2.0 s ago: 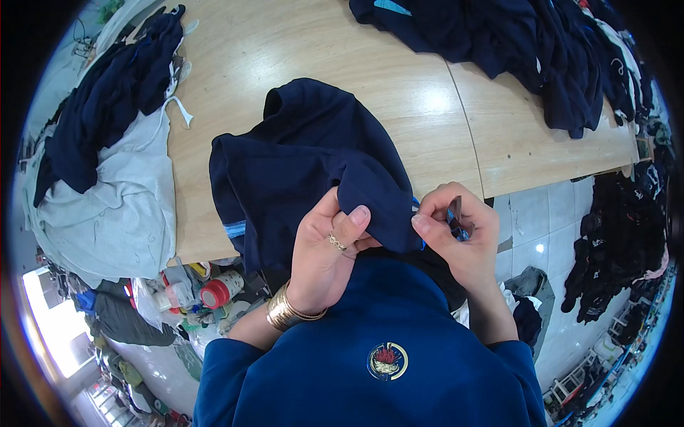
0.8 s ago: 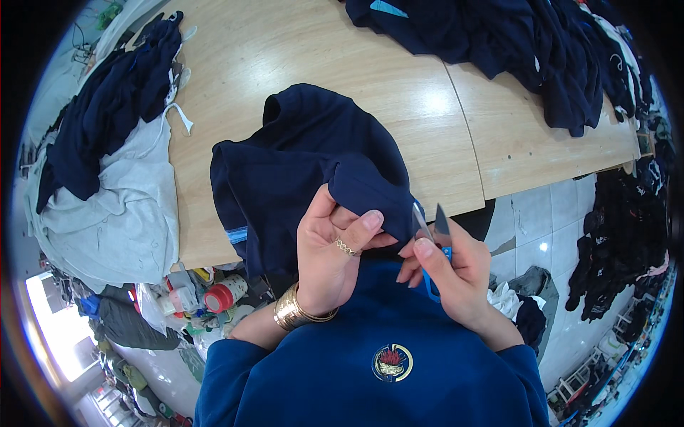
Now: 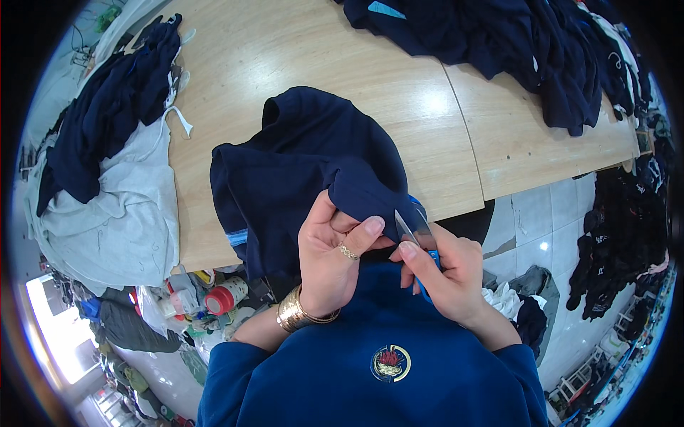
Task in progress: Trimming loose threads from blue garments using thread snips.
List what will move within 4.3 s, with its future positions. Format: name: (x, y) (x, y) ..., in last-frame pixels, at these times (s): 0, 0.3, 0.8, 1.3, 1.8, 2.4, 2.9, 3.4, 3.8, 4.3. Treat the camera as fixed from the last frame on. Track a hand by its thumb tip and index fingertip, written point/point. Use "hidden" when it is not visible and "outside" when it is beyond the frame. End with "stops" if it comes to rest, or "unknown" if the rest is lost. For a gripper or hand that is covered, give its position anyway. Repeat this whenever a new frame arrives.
blue-handled thread snips: (420, 246) (420, 246) (421, 245) (422, 242) (422, 240) (427, 237) (423, 229) stops
left hand: (372, 223)/(360, 185) (367, 220)/(354, 180) (369, 219)/(357, 180) (373, 219)/(359, 177) (373, 220)/(358, 177) (383, 223)/(366, 187) (388, 225)/(370, 189) stops
right hand: (405, 248)/(399, 252) (404, 249)/(400, 254) (404, 247)/(400, 256) (403, 244)/(406, 248) (405, 240)/(401, 253) (397, 244)/(414, 227) (401, 233)/(420, 228) stops

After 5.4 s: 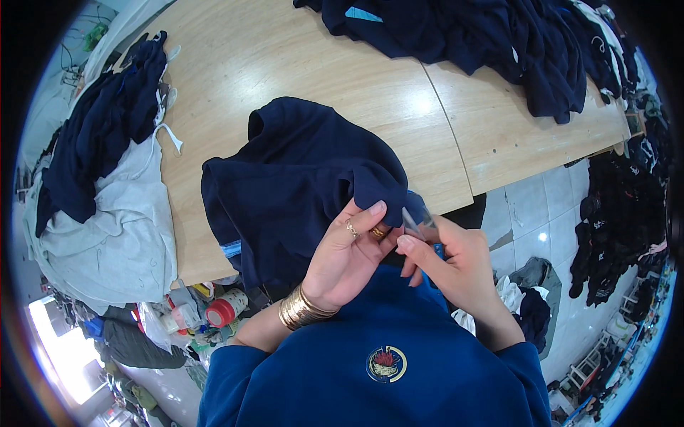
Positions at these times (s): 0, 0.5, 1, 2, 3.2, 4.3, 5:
navy garment with blue trim: (300, 183) (302, 183) (302, 183) (304, 183) (305, 184) (321, 176) (322, 173)
blue-handled thread snips: (424, 237) (421, 243) (420, 241) (422, 234) (424, 225) (442, 212) (441, 208)
left hand: (375, 205)/(381, 196) (384, 208)/(376, 182) (386, 215)/(377, 186) (382, 217)/(373, 182) (391, 214)/(383, 185) (412, 201)/(411, 185) (413, 199)/(407, 180)
right hand: (404, 240)/(406, 245) (400, 239)/(399, 247) (400, 239)/(399, 247) (401, 235)/(410, 239) (403, 226)/(427, 200) (423, 226)/(438, 216) (425, 222)/(439, 215)

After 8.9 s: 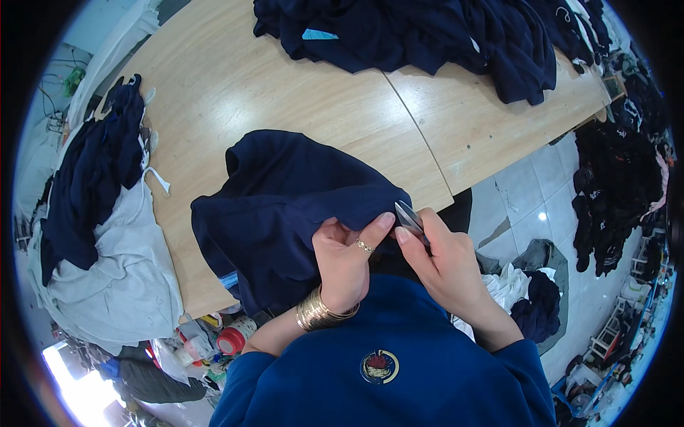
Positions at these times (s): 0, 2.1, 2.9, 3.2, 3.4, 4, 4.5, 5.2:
navy garment with blue trim: (291, 208) (315, 165) (310, 218) (291, 192) (278, 197) (276, 198) (290, 211) (282, 215)
blue-handled thread snips: (413, 222) (357, 211) (359, 186) (405, 169) (404, 171) (407, 172) (437, 138) (428, 138)
left hand: (388, 218)/(371, 196) (332, 197)/(333, 181) (309, 194)/(311, 189) (343, 202)/(352, 210) (338, 204)/(350, 215) (348, 213)/(351, 215) (255, 224)/(265, 205) (245, 212)/(250, 191)
right hand: (399, 237)/(412, 229) (355, 216)/(364, 191) (349, 206)/(348, 190) (381, 193)/(378, 192) (378, 190)/(379, 198) (379, 190)/(379, 196) (410, 145)/(407, 154) (401, 147)/(398, 157)

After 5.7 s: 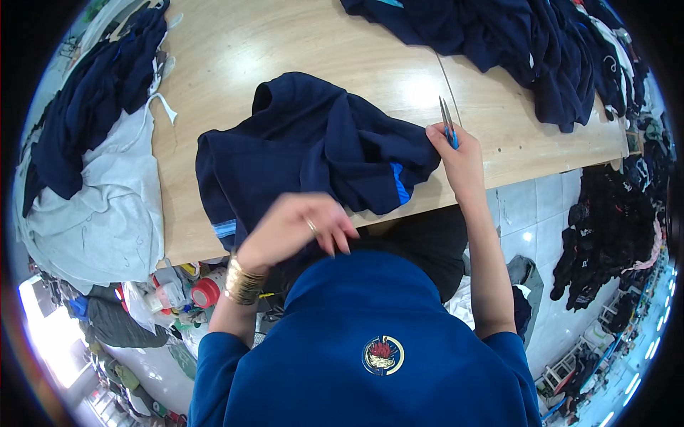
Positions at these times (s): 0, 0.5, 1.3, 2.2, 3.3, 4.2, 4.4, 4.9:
navy garment with blue trim: (305, 160) (302, 157) (296, 157) (295, 178) (284, 151) (285, 151) (284, 148) (292, 139)
blue-handled thread snips: (450, 127) (423, 187) (472, 200) (449, 224) (458, 174) (459, 181) (451, 174) (452, 157)
left hand: (338, 207)/(346, 223) (373, 174)/(389, 195) (317, 162)/(379, 168) (371, 213)/(380, 209) (393, 184)/(383, 194) (392, 185)/(389, 194) (392, 186)/(384, 192) (396, 180)/(379, 185)
right hand: (428, 130)/(431, 136) (403, 189)/(400, 177) (438, 184)/(438, 178) (407, 219)/(413, 203) (416, 189)/(422, 186) (421, 189)/(419, 180) (413, 186)/(414, 177) (413, 176)/(417, 172)

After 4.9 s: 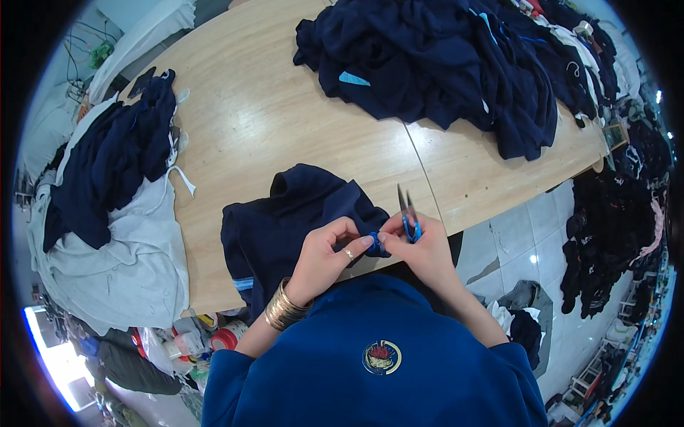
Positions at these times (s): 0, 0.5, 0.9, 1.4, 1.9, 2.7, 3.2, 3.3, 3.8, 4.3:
navy garment with blue trim: (293, 219) (294, 218) (296, 217) (286, 220) (284, 215) (284, 214) (332, 229) (331, 229) (325, 220) (320, 211)
blue-handled thread snips: (409, 218) (411, 216) (421, 216) (415, 214) (407, 205) (414, 215) (499, 178) (494, 171) (339, 252) (432, 199)
left hand: (370, 241)/(358, 246) (369, 237)/(361, 243) (368, 232)/(363, 237) (362, 226)/(364, 194) (351, 219)/(352, 228) (354, 239)/(350, 234) (255, 218)/(251, 208) (250, 217)/(245, 208) (259, 195)/(262, 190) (226, 222)/(221, 214)
right hand: (381, 237)/(385, 233) (384, 231)/(384, 232) (393, 226)/(392, 224) (391, 222)/(388, 219) (381, 224)/(378, 223) (385, 231)/(390, 226) (486, 173)/(486, 170) (477, 167)/(478, 164) (336, 259)/(326, 240) (418, 205)/(423, 204)

